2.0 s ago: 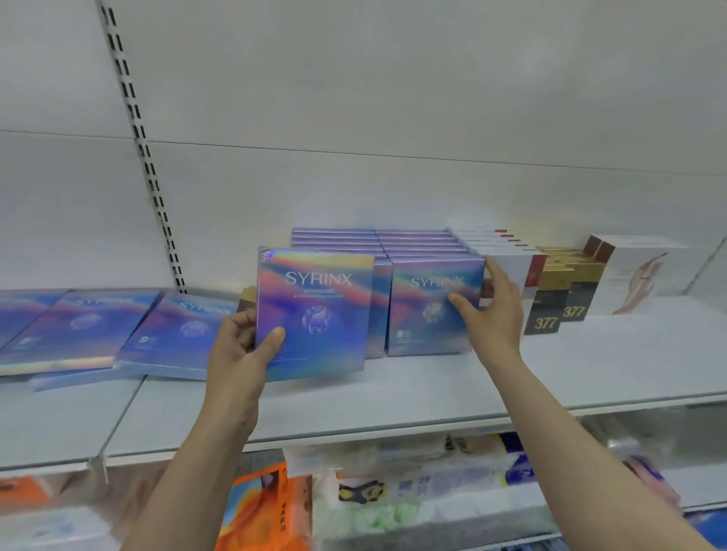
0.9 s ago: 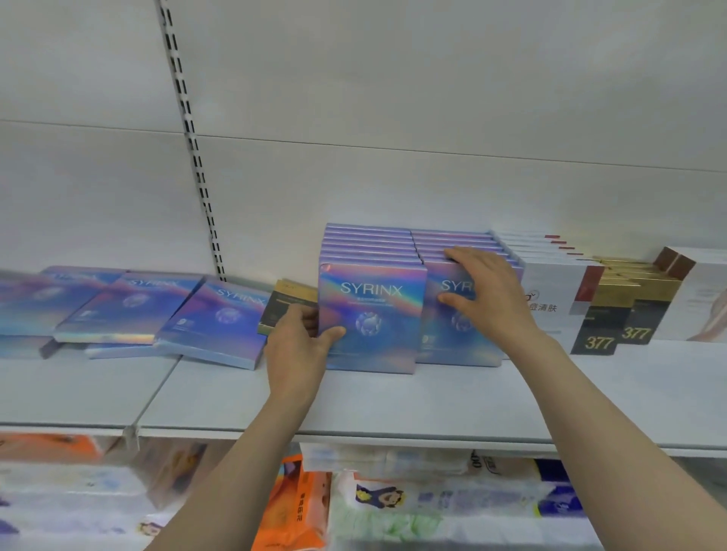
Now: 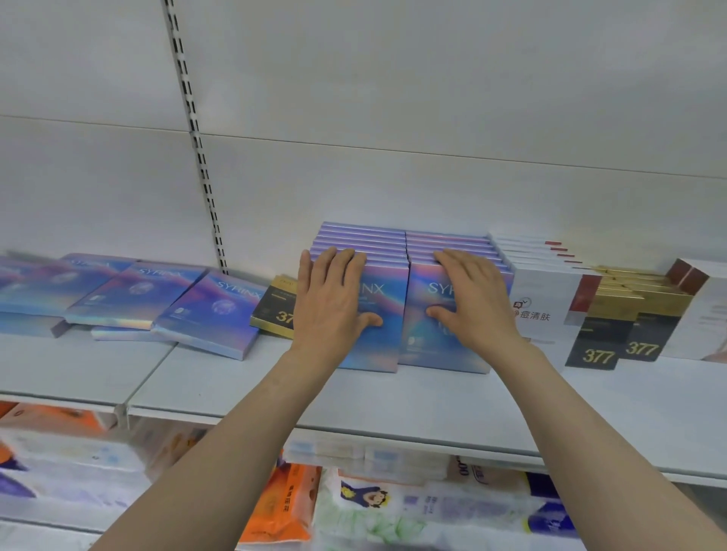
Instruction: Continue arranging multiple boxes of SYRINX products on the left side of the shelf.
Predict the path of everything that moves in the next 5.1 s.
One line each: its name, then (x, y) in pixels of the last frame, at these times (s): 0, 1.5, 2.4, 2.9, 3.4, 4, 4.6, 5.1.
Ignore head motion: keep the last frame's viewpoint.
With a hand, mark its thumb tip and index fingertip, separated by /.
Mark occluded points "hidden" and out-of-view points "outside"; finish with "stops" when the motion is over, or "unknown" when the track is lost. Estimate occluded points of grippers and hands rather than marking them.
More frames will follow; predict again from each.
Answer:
blue-purple SYRINX box: (363, 317) (334, 317) stops
blue-purple SYRINX box: (136, 293) (136, 293) (134, 299) (106, 273) (79, 290) (83, 300) (274, 305) (460, 329)
blue-purple SYRINX box: (60, 284) (60, 284) (60, 284) (51, 295) (17, 314) (34, 320) (140, 283) (285, 311)
left hand: (378, 320)/(356, 258) outside (55, 313)/(94, 303) (14, 314)/(48, 305) outside outside (97, 271)/(82, 251) (252, 303)/(239, 283)
right hand: (430, 309)/(439, 255) (56, 295)/(92, 265) (122, 262)/(182, 257) (105, 257)/(123, 250) (70, 281)/(99, 270) (82, 297)/(103, 288) (288, 301)/(313, 292) (489, 322)/(511, 316)

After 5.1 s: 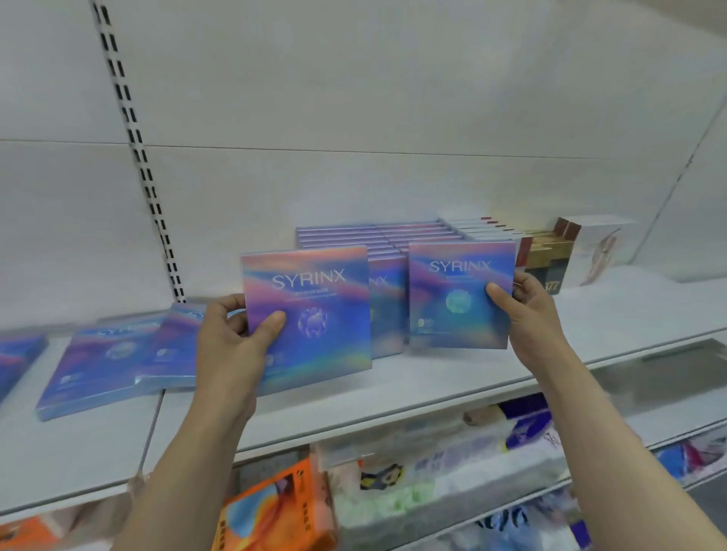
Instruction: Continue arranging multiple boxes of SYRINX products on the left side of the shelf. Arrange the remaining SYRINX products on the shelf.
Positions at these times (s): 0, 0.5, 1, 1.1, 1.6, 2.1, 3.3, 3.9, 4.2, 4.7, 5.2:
blue-purple SYRINX box: (460, 295) (440, 301) (442, 301) (441, 301) (440, 301) (440, 300) hidden hidden hidden hidden hidden
blue-purple SYRINX box: (309, 317) (344, 310) (364, 310) (367, 310) (366, 317) (369, 317) (241, 350) stops
blue-purple SYRINX box: (14, 361) (14, 361) (14, 361) (14, 361) (14, 361) (14, 361) (14, 361) outside outside outside outside
left hand: (280, 316)/(257, 299) (316, 308)/(295, 293) (337, 308)/(319, 296) (341, 308)/(320, 296) (339, 318)/(308, 304) (365, 316)/(338, 263) outside outside outside outside outside
right hand: (488, 283)/(496, 276) (464, 284)/(478, 269) (419, 288)/(423, 244) (420, 288)/(423, 245) (419, 288)/(422, 244) (419, 295)/(420, 242) outside/(22, 351) outside outside outside outside

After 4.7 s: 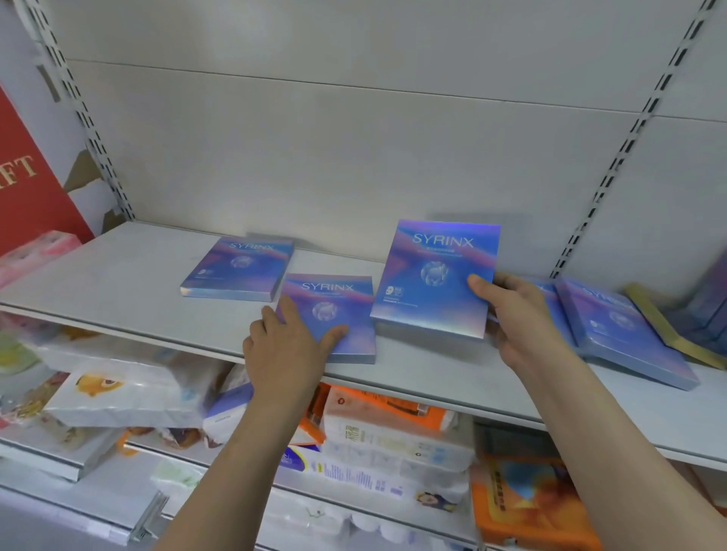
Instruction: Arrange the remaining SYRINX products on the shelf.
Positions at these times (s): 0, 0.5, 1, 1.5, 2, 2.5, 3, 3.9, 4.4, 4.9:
blue-purple SYRINX box: (436, 278) (458, 275) (628, 290) outside outside outside outside outside outside outside
blue-purple SYRINX box: (326, 317) (346, 342) (424, 298) (663, 332) outside outside outside outside outside outside
blue-purple SYRINX box: (622, 331) (622, 331) (622, 331) (622, 331) (622, 331) (622, 331) (622, 331) (622, 331) (622, 331) (604, 328)
left hand: (341, 323)/(280, 298) (354, 353)/(291, 331) (401, 297)/(386, 282) (663, 336)/(642, 316) outside outside outside outside outside (598, 366)/(586, 331)
right hand: (468, 279)/(468, 274) (495, 280)/(492, 272) (672, 305)/(672, 290) outside outside outside outside outside outside (631, 358)/(626, 343)

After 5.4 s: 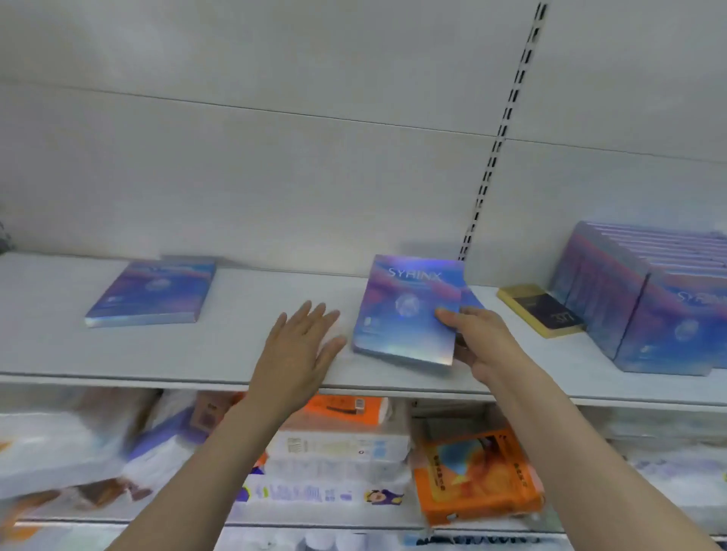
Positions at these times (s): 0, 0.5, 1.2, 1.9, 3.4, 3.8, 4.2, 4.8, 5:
blue-purple SYRINX box: (410, 309) (341, 289) (323, 296) (473, 265) outside outside outside outside outside
blue-purple SYRINX box: (154, 291) (163, 299) (197, 356) (353, 293) (665, 329) (679, 328) (682, 328) (700, 331) (700, 332)
left hand: (339, 336)/(332, 314) (191, 325)/(163, 319) (201, 376)/(113, 370) (322, 310)/(304, 295) (681, 342)/(659, 327) (677, 339)/(665, 327) (669, 334)/(643, 321) (667, 328)/(627, 320) (595, 325)/(565, 309)
right hand: (436, 314)/(435, 313) (353, 287)/(358, 287) (335, 295)/(340, 293) (505, 279)/(507, 267) outside outside outside outside outside

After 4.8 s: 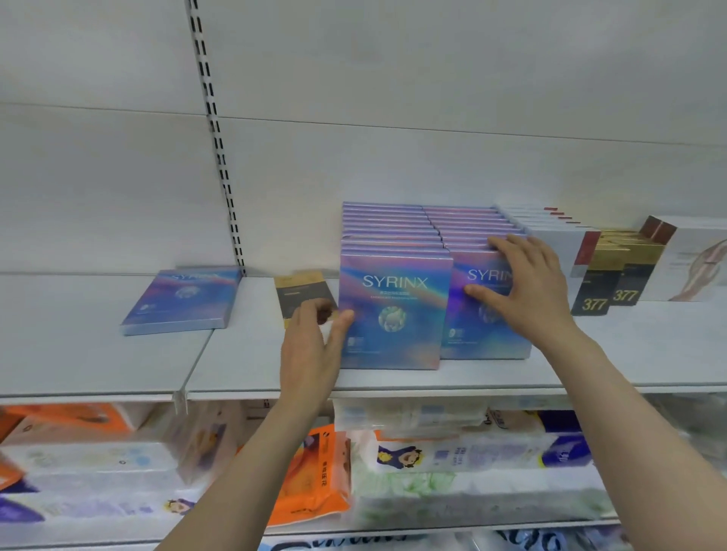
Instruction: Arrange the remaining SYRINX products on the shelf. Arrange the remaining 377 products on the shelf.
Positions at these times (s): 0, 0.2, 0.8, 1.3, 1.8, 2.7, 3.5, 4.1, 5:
blue-purple SYRINX box: (184, 299) (184, 299) (184, 299) (176, 299) (152, 345) (146, 323) (494, 324) (495, 318) (489, 313)
black and gold 377 box: (303, 296) (307, 295) (259, 337) (267, 306) (258, 315) (208, 292) (670, 361) (608, 331) (579, 281)
left hand: (347, 310)/(331, 304) (313, 311)/(310, 297) (201, 371)/(237, 344) (155, 340)/(190, 304) (86, 377)/(108, 377) (66, 330)/(66, 311) (474, 331)/(455, 313) (481, 327)/(453, 307) (507, 362)/(487, 307)
right hand: (469, 285)/(496, 241) (472, 258)/(499, 228) (247, 340)/(291, 322) (241, 313)/(250, 313) (226, 323)/(241, 323) (189, 310)/(194, 297) (719, 389)/(698, 374) (645, 344)/(628, 335) (602, 287)/(589, 280)

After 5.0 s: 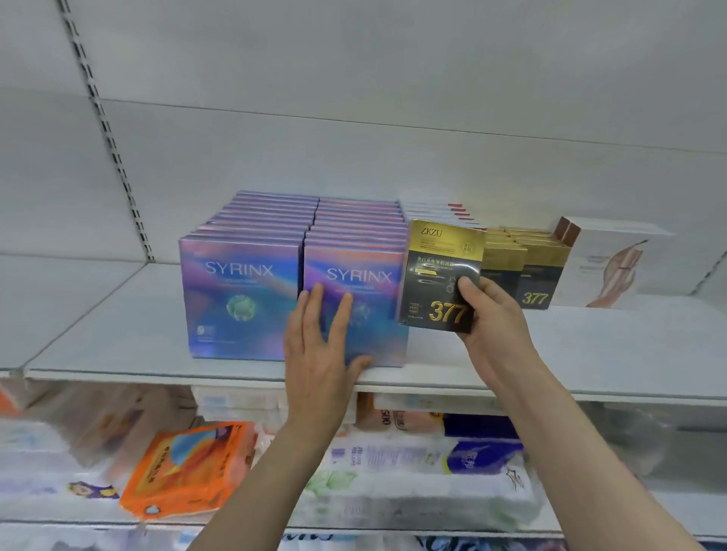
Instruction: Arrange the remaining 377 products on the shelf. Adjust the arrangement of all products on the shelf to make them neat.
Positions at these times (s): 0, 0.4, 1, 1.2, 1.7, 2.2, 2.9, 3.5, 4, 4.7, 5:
black and gold 377 box: (441, 276) (466, 269) (572, 268) (567, 273) (531, 283) (531, 284) (548, 282) (542, 281) stops
left hand: (369, 357)/(345, 299) (400, 343)/(367, 278) (504, 277)/(495, 231) (500, 281)/(487, 243) (487, 279)/(481, 242) (489, 277)/(482, 242) (509, 265)/(490, 209) (356, 298)/(341, 220) (343, 295)/(341, 214) (252, 298)/(205, 260) (253, 295)/(208, 260)
right hand: (459, 283)/(451, 276) (491, 275)/(483, 268) (602, 262)/(594, 256) (594, 269)/(591, 263) (556, 280)/(563, 275) (556, 280)/(564, 276) (582, 250)/(590, 236) (382, 267)/(390, 239) (366, 274)/(391, 251) (354, 306)/(377, 280) (353, 306)/(378, 279)

